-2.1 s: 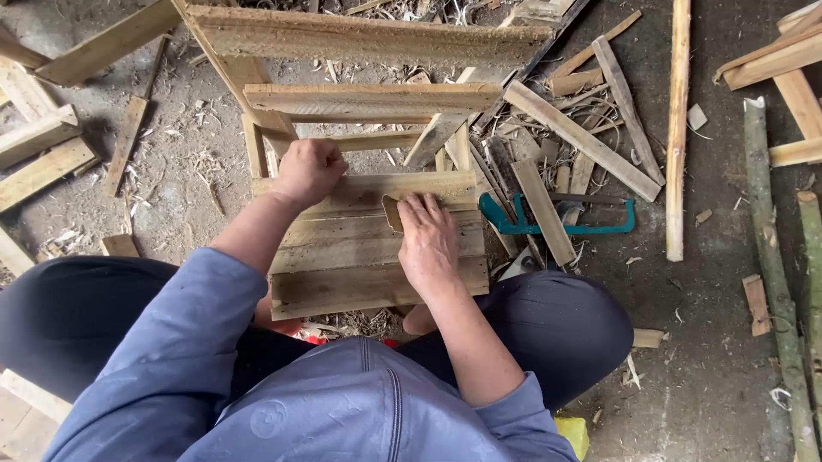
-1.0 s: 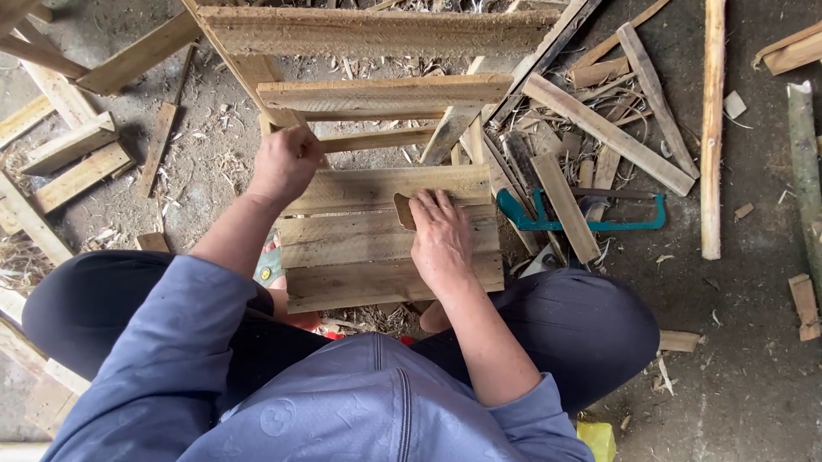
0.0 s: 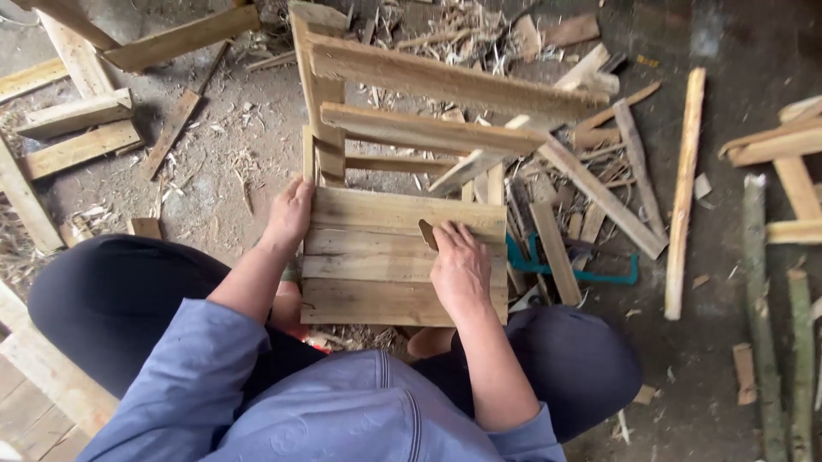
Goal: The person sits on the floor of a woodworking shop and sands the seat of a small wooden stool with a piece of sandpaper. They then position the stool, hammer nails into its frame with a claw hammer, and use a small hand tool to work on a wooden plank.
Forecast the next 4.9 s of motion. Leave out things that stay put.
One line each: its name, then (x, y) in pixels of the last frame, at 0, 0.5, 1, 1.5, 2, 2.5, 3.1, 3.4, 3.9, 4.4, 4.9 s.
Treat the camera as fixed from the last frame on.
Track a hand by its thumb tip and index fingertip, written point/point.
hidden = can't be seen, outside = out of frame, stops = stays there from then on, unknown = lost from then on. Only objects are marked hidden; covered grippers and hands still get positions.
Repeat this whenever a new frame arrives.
piece of sandpaper: (430, 234) (314, 193) (301, 190) (299, 189) (382, 190) (405, 192) (484, 187) (298, 206) (389, 206) (539, 231) (332, 195)
left hand: (308, 185)/(315, 188) (286, 180)/(307, 196) (283, 178)/(307, 193) (281, 181)/(305, 199) (282, 179)/(306, 198) (284, 173)/(306, 192) (286, 180)/(307, 193) stops
right hand: (443, 257)/(434, 230) (335, 199)/(318, 185) (318, 207)/(305, 180) (317, 206)/(308, 178) (384, 198)/(364, 182) (408, 213)/(400, 199) (474, 217)/(474, 190) (322, 212)/(299, 192) (390, 189)/(377, 209) (534, 254)/(536, 244) (333, 181)/(327, 205)

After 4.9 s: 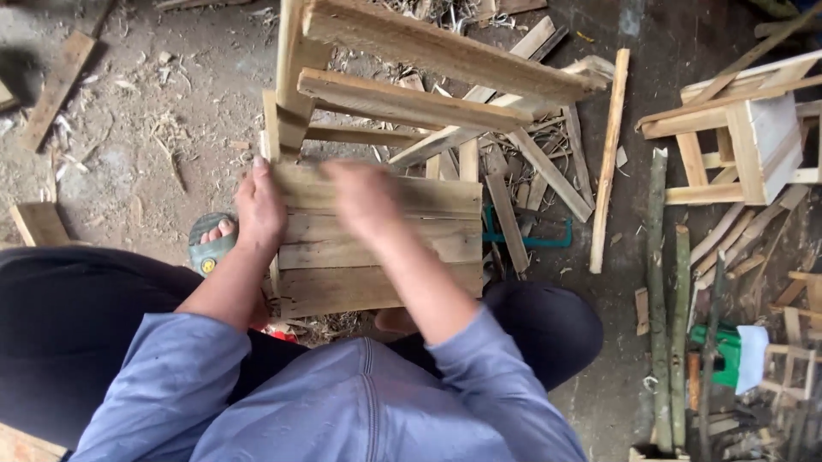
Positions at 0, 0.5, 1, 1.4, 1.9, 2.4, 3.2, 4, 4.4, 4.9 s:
piece of sandpaper: (329, 178) (370, 176) (398, 226) stops
left hand: (258, 160)/(274, 169) (253, 154)/(271, 164) (343, 176)/(334, 170) (358, 165)/(359, 163) (368, 169)/(360, 157) (367, 160)/(356, 162) (376, 144)/(370, 153) (316, 158)/(313, 156) (328, 160)/(326, 157) (334, 156)/(327, 156)
right hand: (329, 162)/(324, 190) (375, 188)/(360, 178) (417, 242)/(406, 220) stops

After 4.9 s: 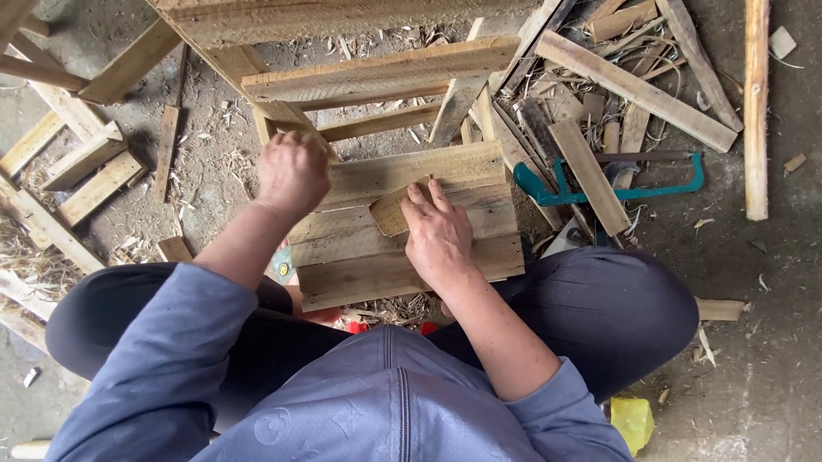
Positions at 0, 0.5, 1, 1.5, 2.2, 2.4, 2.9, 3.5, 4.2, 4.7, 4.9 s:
piece of sandpaper: (393, 212) (398, 212) (375, 166) (349, 147) (291, 165) (374, 141) (384, 163) (444, 160) (437, 176) (338, 183) (446, 180)
left hand: (315, 157)/(312, 158) (324, 149)/(318, 138) (273, 168)/(285, 179) (248, 163)/(277, 173) (250, 164)/(277, 172) (251, 167)/(276, 174) (252, 170)/(277, 176) (254, 171)/(277, 178) (255, 174)/(277, 180) (257, 171)/(277, 174) (262, 177)/(281, 182)
right hand: (415, 226)/(403, 202) (418, 228)/(407, 203) (393, 181)/(376, 164) (331, 157)/(361, 141) (312, 167)/(292, 173) (388, 152)/(377, 156) (379, 154)/(385, 153) (452, 184)/(438, 146) (425, 144)/(439, 108) (319, 169)/(309, 128) (435, 151)/(441, 108)

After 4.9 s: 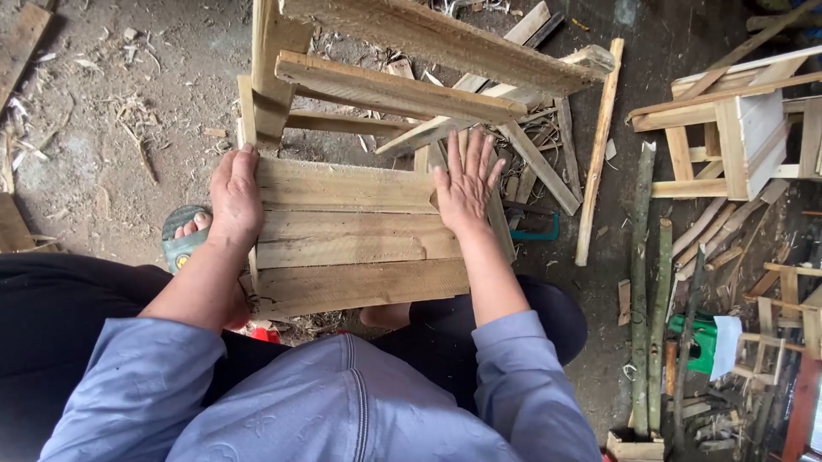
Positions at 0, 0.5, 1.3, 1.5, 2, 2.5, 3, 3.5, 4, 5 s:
piece of sandpaper: (442, 195) (374, 182) (497, 184) (482, 186) (408, 183) (292, 174) (494, 196) (524, 208) (522, 198) (381, 219)
left hand: (251, 146)/(260, 155) (248, 140)/(261, 152) (250, 134)/(261, 149) (251, 134)/(259, 147) (251, 139)/(261, 151) (240, 135)/(254, 149) (248, 142)/(253, 151) (238, 141)/(247, 147) (227, 153)/(240, 153) (246, 151)/(262, 179)
right hand: (438, 167)/(453, 132) (359, 162)/(365, 120) (482, 202)/(486, 190) (479, 208)/(486, 183) (404, 167)/(403, 156) (322, 203)/(273, 184) (492, 224)/(493, 189) (537, 229)/(527, 216) (515, 218)/(519, 195) (368, 233)/(355, 206)

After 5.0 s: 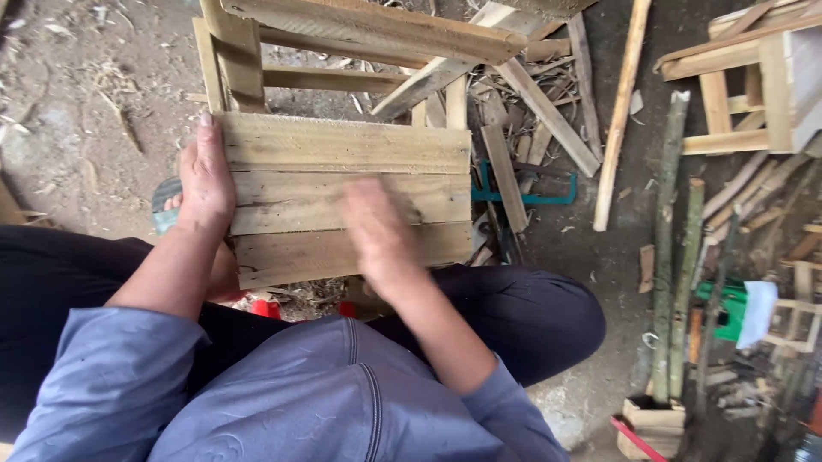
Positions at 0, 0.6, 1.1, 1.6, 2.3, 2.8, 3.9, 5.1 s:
piece of sandpaper: (362, 195) (336, 197) (264, 167) (402, 142) (287, 132) (526, 173) (263, 229) (392, 207)
left hand: (205, 120)/(232, 152) (211, 118)/(227, 125) (198, 115)/(232, 144) (209, 122)/(230, 132) (205, 123)/(229, 132) (207, 118)/(227, 124) (239, 134)/(240, 128) (232, 127)/(232, 123)
right hand: (348, 210)/(331, 180) (322, 193)/(323, 205) (287, 195)/(255, 168) (389, 140)/(391, 106) (299, 149)/(267, 125) (517, 198)/(529, 173) (280, 255)/(252, 237) (377, 213)/(379, 190)

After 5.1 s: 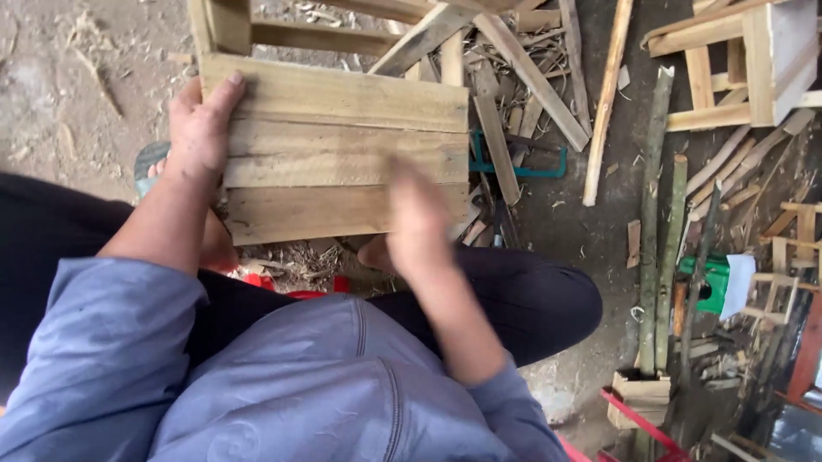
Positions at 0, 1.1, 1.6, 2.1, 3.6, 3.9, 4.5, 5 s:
piece of sandpaper: (401, 173) (485, 115) (345, 55) (429, 90) (569, 160) (660, 198) hidden hidden
left hand: (233, 83)/(232, 81) (235, 98)/(236, 94) (236, 97)/(220, 102) (241, 100)/(226, 115) (225, 91)/(209, 29) (239, 111)/(199, 55) (363, 111)/(371, 65) (352, 78)/(354, 58)
right hand: (385, 178)/(388, 155) (479, 134)/(465, 127) (353, 87)/(321, 44) (446, 141)/(432, 126) (567, 194)/(576, 167) (639, 237)/(668, 214) (493, 249)/(497, 229) (428, 272)/(421, 268)

